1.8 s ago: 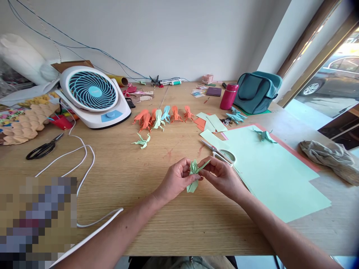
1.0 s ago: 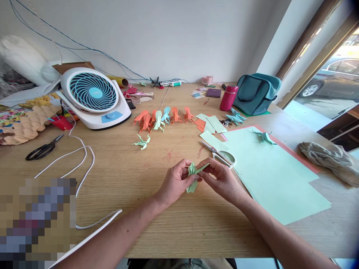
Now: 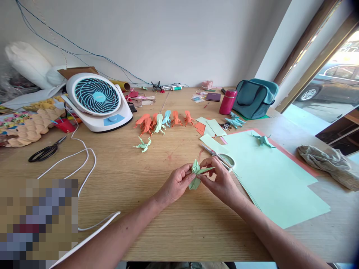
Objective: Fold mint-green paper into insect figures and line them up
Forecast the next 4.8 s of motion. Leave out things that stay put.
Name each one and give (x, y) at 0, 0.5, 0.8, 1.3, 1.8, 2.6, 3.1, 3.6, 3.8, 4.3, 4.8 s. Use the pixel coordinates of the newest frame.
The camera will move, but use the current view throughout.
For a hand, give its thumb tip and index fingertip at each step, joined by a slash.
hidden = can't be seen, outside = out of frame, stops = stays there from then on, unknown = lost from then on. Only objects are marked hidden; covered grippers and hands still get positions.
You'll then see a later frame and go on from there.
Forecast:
mint-green origami insect: (196, 173) (196, 173) (197, 180) (199, 176) (195, 172) (192, 172) (196, 171) (192, 176) (192, 175) (189, 176) (189, 181)
left hand: (199, 173)/(205, 170) (199, 178)/(196, 159) (198, 180)/(206, 168) (200, 183)/(207, 171) (201, 179)/(205, 165) (193, 170)/(199, 167) (198, 173)/(194, 176) (200, 180)/(191, 182) (201, 179)/(192, 180) (197, 171)/(188, 177) (198, 173)/(191, 179)
right hand: (198, 174)/(200, 170) (196, 175)/(196, 173) (196, 181)/(196, 180) (195, 179)/(196, 179) (195, 175)/(197, 175) (195, 174)/(198, 176) (198, 174)/(200, 178) (199, 176)/(198, 177) (202, 174)/(200, 173) (201, 174)/(197, 170) (201, 172)/(198, 174)

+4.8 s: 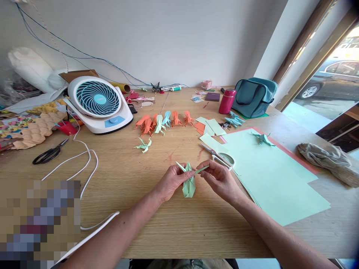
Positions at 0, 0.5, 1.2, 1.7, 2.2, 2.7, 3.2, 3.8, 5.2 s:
mint-green origami insect: (189, 179) (189, 173) (187, 175) (187, 177) (187, 177) (187, 179) (187, 185) (191, 188) (187, 183)
left hand: (198, 171)/(190, 178) (195, 174)/(196, 174) (198, 175)/(197, 174) (198, 176)/(199, 176) (198, 177)/(199, 177) (192, 178)/(198, 178) (192, 183)/(199, 185) (201, 192)/(202, 192) (200, 186)/(198, 186)
right hand: (200, 171)/(198, 172) (200, 170)/(199, 172) (204, 172)/(200, 175) (205, 175)/(200, 177) (205, 174)/(201, 177) (199, 176)/(201, 179) (206, 181)/(202, 184) (201, 191)/(204, 194) (203, 185)/(204, 189)

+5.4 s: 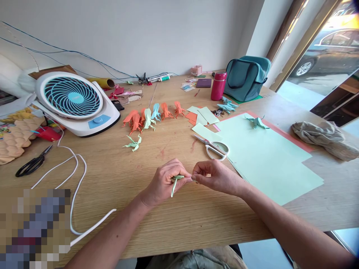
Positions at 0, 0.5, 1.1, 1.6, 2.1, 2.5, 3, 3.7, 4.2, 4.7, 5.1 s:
left hand: (191, 179)/(190, 180) (191, 179)/(189, 180) (191, 178)/(190, 180) (192, 178)/(190, 181) (194, 179)/(192, 180) (192, 178)/(194, 177) (192, 178)/(192, 176) (191, 177)/(191, 176) (190, 176)/(190, 176) (191, 177)/(191, 174) (190, 176)/(190, 173)

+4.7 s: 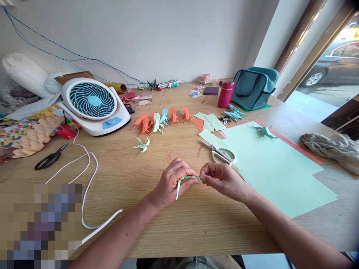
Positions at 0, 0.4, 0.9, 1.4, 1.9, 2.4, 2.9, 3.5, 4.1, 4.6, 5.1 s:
left hand: (198, 181)/(198, 178) (197, 180)/(198, 177) (198, 180)/(197, 180) (198, 180)/(196, 182) (196, 176)/(195, 180) (194, 175)/(196, 176) (196, 176)/(197, 175) (194, 176)/(197, 174) (196, 176)/(198, 176) (196, 178)/(199, 176) (194, 175)/(195, 177)

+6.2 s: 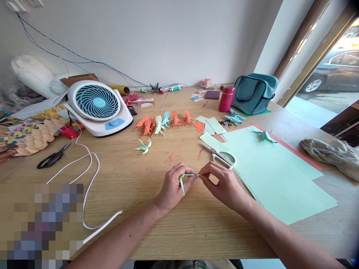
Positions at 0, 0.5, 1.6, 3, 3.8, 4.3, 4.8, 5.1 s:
mint-green origami insect: (185, 177) (186, 177) (186, 178) (191, 172) (196, 173) (198, 170) (198, 172) (196, 172)
left hand: (196, 176)/(195, 178) (198, 177)/(196, 179) (199, 178)/(197, 177) (197, 175)/(192, 174) stops
right hand: (203, 174)/(202, 179) (203, 176)/(200, 181) (202, 175)/(204, 182) (200, 173)/(203, 176) (199, 174)/(202, 175) (195, 172)/(201, 176) (195, 173)/(203, 178) (197, 174)/(203, 180)

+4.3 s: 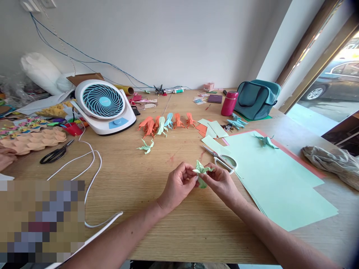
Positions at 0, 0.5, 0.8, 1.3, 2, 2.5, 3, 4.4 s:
mint-green origami insect: (201, 172) (200, 174) (198, 174) (200, 174) (199, 175) (202, 173) (203, 175) (206, 178)
left hand: (200, 177)/(195, 174) (194, 174)/(194, 172) (194, 176)/(194, 174) (188, 175)/(193, 173) (190, 175)/(193, 174) (189, 173)/(194, 174) (188, 174)/(194, 175) (190, 176)/(196, 178)
right hand: (198, 174)/(203, 178) (197, 175)/(205, 180) (200, 176)/(205, 182) (202, 176)/(204, 182) (197, 175)/(196, 174) (198, 174)/(199, 175) (199, 174)/(200, 179) (198, 177)/(198, 181)

